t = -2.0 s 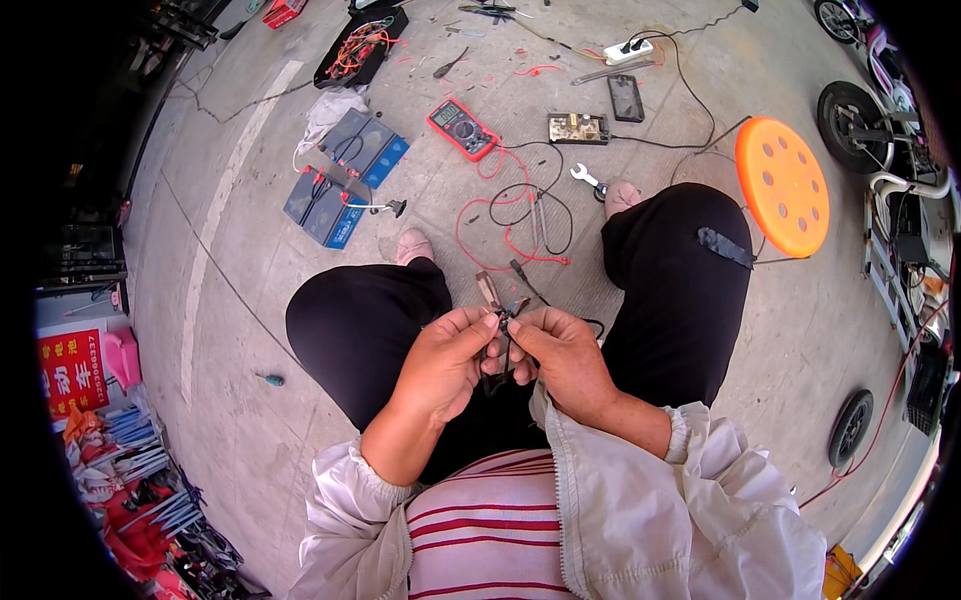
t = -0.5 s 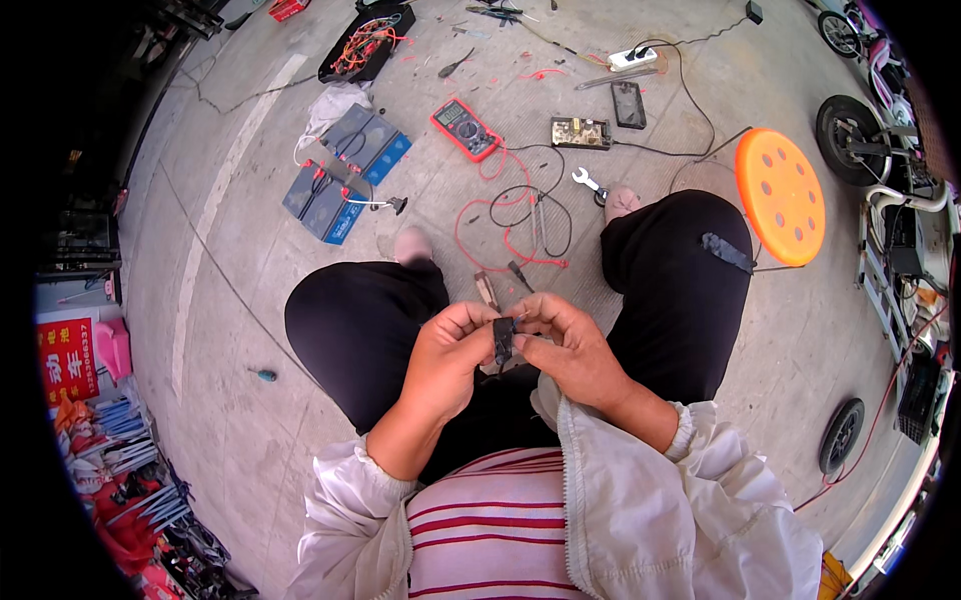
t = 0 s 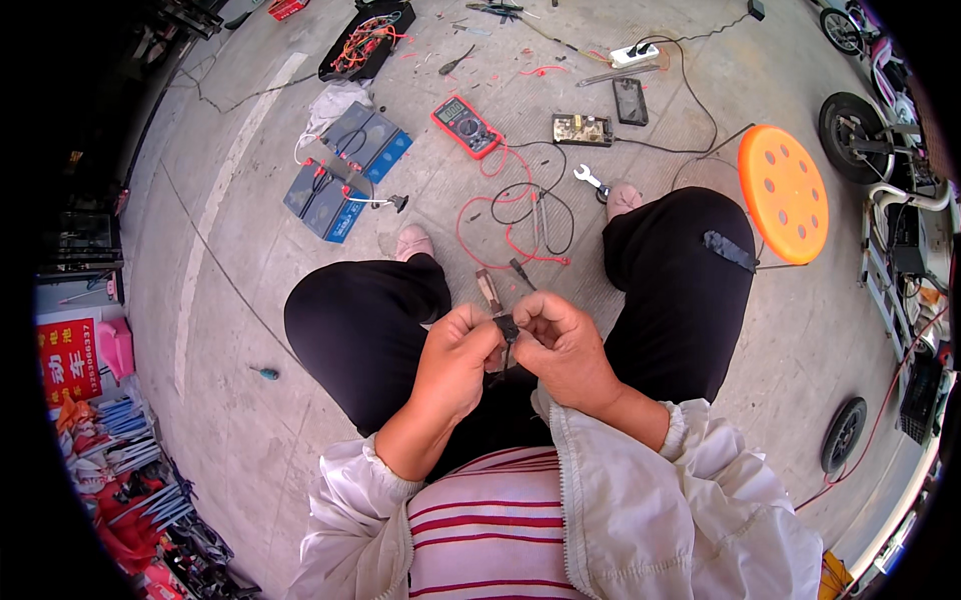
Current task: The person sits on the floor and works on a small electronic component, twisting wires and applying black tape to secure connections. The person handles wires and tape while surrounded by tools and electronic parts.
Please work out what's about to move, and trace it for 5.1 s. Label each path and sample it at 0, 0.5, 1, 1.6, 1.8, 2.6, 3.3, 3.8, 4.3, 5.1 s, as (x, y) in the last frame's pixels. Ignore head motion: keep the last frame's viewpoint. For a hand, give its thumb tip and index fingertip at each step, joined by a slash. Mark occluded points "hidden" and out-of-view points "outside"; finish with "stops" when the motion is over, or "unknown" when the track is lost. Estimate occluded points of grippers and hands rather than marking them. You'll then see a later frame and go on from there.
black cable with taped wire splice: (506, 327) (507, 320) (509, 320) (515, 327) (511, 333) (512, 328) (513, 325) (510, 331) (514, 331) (528, 332)
left hand: (501, 323)/(494, 333) (492, 306)/(498, 329) (493, 313)/(497, 320) (500, 327)/(497, 326) (500, 328)/(497, 324) (501, 329)/(502, 328) (505, 327)/(505, 323) (499, 325)/(496, 334) (504, 322)/(496, 333) (516, 333)/(520, 331)
right hand: (512, 334)/(517, 327) (521, 323)/(527, 318) (521, 324)/(529, 318) (523, 336)/(526, 315) (523, 342)/(526, 328) (520, 346)/(522, 328) (532, 340)/(542, 304) (531, 332)/(518, 337) (526, 337)/(520, 341) (547, 327)/(535, 337)

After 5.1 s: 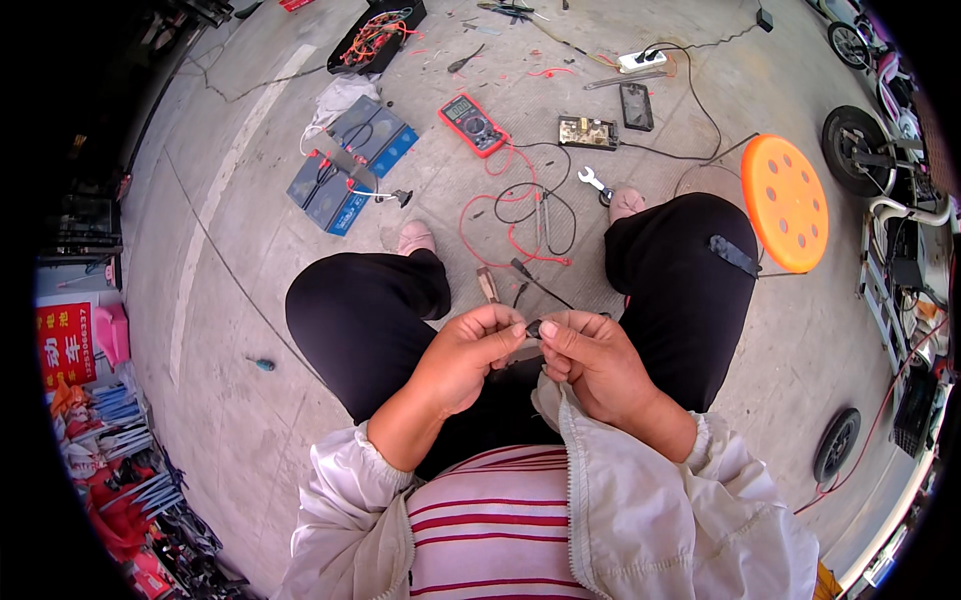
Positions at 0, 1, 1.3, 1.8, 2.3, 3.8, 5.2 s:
black cable with taped wire splice: (532, 328) (516, 325) (519, 324) (509, 328) (513, 326) (516, 337) (506, 330)
left hand: (520, 329)/(523, 327) (510, 329)/(513, 333) (512, 326)/(505, 337) (501, 311)/(503, 334) (503, 322)/(497, 321) (508, 342)/(505, 346) (494, 342)/(495, 333)
right hand: (551, 323)/(538, 334) (524, 341)/(522, 329) (523, 339)/(527, 330) (522, 338)/(525, 329) (525, 327)/(528, 324) (525, 331)/(524, 325) (519, 323)/(519, 324)

